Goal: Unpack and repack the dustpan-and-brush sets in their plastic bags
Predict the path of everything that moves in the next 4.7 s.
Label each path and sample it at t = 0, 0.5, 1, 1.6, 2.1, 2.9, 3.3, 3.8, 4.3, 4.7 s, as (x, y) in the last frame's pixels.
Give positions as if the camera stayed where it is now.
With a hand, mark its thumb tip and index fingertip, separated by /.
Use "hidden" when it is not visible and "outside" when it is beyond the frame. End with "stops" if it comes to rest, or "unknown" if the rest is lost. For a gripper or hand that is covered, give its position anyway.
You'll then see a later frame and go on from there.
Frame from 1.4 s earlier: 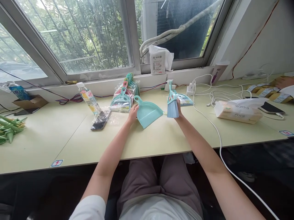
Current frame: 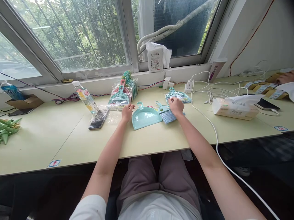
teal plastic dustpan: (146, 117) (146, 117) (146, 117) (145, 117) (146, 117) (146, 116) (148, 116) (159, 120) stops
teal brush with blue bristles: (167, 114) (167, 114) (167, 114) (168, 114) (169, 114) (169, 106) (163, 112) (158, 120) stops
left hand: (132, 105)/(135, 107) (132, 104)/(135, 107) (132, 105)/(135, 108) (137, 108)/(138, 110) (138, 110)/(138, 111) (137, 109)/(137, 111) (138, 110)/(139, 113) (149, 114)/(147, 117) (145, 114)/(148, 111) (144, 114)/(148, 113)
right hand: (171, 100)/(169, 102) (170, 100)/(169, 102) (168, 102)/(167, 103) (164, 109)/(166, 108) (165, 109)/(166, 105) (167, 100)/(170, 97) (160, 105)/(160, 102) (154, 115)/(153, 112) (153, 116)/(151, 113) (152, 117)/(151, 113)

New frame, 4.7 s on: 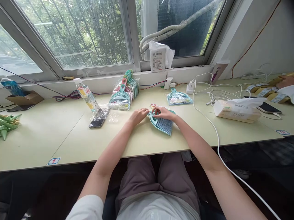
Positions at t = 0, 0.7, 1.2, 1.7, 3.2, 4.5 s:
teal plastic dustpan: (161, 122) (162, 121) (163, 122) (162, 121) (135, 99) (147, 106)
teal brush with blue bristles: (161, 122) (162, 121) (163, 122) (163, 121) (135, 99) (147, 106)
colorful paper label card: (153, 106) (153, 106) (153, 106) (153, 106) (153, 107) (156, 114)
left hand: (145, 114)/(149, 113) (146, 115)/(150, 113) (146, 114)/(150, 114) (147, 115)/(149, 114) (129, 102)/(130, 102) (143, 107)/(142, 105)
right hand: (154, 117)/(152, 113) (155, 116)/(154, 113) (155, 117)/(154, 113) (155, 117)/(154, 114) (157, 112)/(153, 109) (157, 108)/(156, 107)

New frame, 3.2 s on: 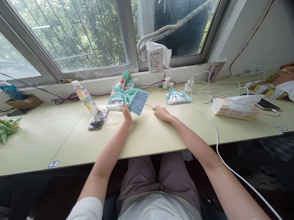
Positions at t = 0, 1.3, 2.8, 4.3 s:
teal plastic dustpan: (133, 100) (146, 106) (147, 102) (147, 103)
teal brush with blue bristles: (134, 100) (145, 106) (146, 102) (146, 103)
colorful paper label card: (151, 107) (154, 114) (153, 106) (153, 107)
left hand: (128, 103)/(129, 103) (142, 108)/(141, 105) (147, 110)/(143, 104) (145, 108)/(143, 105)
right hand: (155, 112)/(152, 109) (155, 108)/(155, 107) (154, 106)/(154, 105) (153, 107)/(154, 104)

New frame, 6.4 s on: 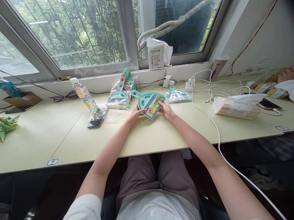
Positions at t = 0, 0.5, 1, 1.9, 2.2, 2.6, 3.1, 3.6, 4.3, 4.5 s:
clear plastic bag: (105, 115) (105, 115) (105, 115) (105, 115) (104, 114) (110, 106) (126, 96) (121, 97) stops
left hand: (148, 110)/(145, 104) (147, 109)/(144, 103) (147, 109)/(144, 103) (129, 100)/(126, 96) (120, 108)/(117, 101) (116, 105)/(120, 101) (131, 109)/(137, 108) (126, 109)/(132, 106) (132, 107)/(131, 107) (129, 108)/(131, 107)

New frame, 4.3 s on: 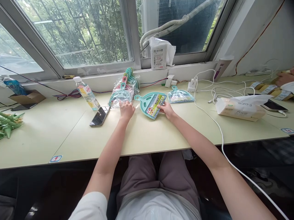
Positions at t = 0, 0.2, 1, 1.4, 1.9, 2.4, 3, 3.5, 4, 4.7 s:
teal plastic dustpan: (151, 103) (151, 104) (151, 103) (149, 101) (151, 99) (151, 97) (152, 98) (150, 98) (153, 95) (152, 95)
teal brush with blue bristles: (150, 103) (150, 103) (150, 102) (149, 100) (151, 97) (150, 96) (151, 97) (150, 97) (153, 95) (152, 94)
clear plastic bag: (123, 97) (123, 96) (128, 93) (132, 92) (143, 92) (145, 91) (149, 94) (148, 94) (152, 92) (150, 91)
left hand: (134, 106)/(132, 106) (131, 108)/(133, 107) (129, 108)/(133, 98) (133, 106)/(138, 97) (149, 107)/(149, 96) (136, 98)/(123, 96) (147, 105)/(149, 103) (142, 101)/(148, 100) (147, 102)/(151, 100) (144, 100)/(149, 98)
right hand: (157, 106)/(158, 103) (158, 106)/(159, 103) (158, 105)/(159, 102) (154, 105)/(156, 102) (155, 103)/(158, 100) (157, 102)/(157, 101) (156, 102)/(157, 102) (156, 103)/(159, 98) stops

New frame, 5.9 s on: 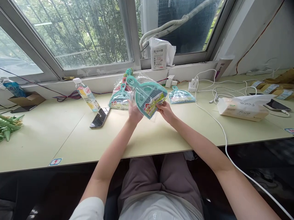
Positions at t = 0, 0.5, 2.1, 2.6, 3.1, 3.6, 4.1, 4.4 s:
teal plastic dustpan: (148, 97) (153, 94) (158, 92) (139, 111) (141, 105) (156, 94) (153, 95) (153, 97)
teal brush with blue bristles: (148, 97) (153, 94) (157, 92) (139, 111) (141, 105) (156, 94) (152, 95) (152, 96)
colorful paper label card: (154, 103) (158, 100) (161, 98) (148, 114) (149, 109) (160, 100) (157, 101) (157, 102)
clear plastic bag: (147, 96) (153, 94) (158, 94) (139, 112) (141, 106) (156, 96) (153, 97) (153, 97)
left hand: (128, 98)/(146, 95) (150, 101)/(150, 98) (140, 98)/(149, 97) (130, 96)/(143, 93) (131, 97)/(142, 95) (138, 97)/(146, 96) (144, 99)/(145, 97) (147, 101)/(147, 100)
right hand: (155, 105)/(156, 101) (159, 101)/(162, 98) (162, 99)/(164, 96) (149, 115)/(147, 110) (151, 110)/(150, 105) (160, 101)/(163, 98) (158, 102)/(160, 99) (157, 102)/(160, 100)

